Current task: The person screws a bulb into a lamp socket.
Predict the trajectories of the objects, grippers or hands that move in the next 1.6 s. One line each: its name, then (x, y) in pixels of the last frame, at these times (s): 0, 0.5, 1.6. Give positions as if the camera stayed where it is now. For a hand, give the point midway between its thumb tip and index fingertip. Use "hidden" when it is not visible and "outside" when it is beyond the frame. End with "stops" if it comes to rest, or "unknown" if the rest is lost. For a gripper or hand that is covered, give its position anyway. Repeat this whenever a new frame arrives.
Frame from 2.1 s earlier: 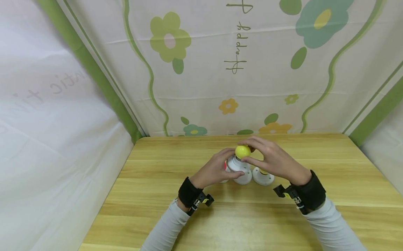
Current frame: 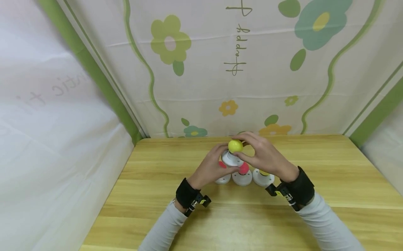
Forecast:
yellow light bulb: (235, 146) (217, 150) (201, 166)
white round lamp socket: (232, 160) (216, 162) (202, 175)
left hand: (238, 159) (222, 162) (204, 173)
right hand: (233, 149) (216, 153) (199, 168)

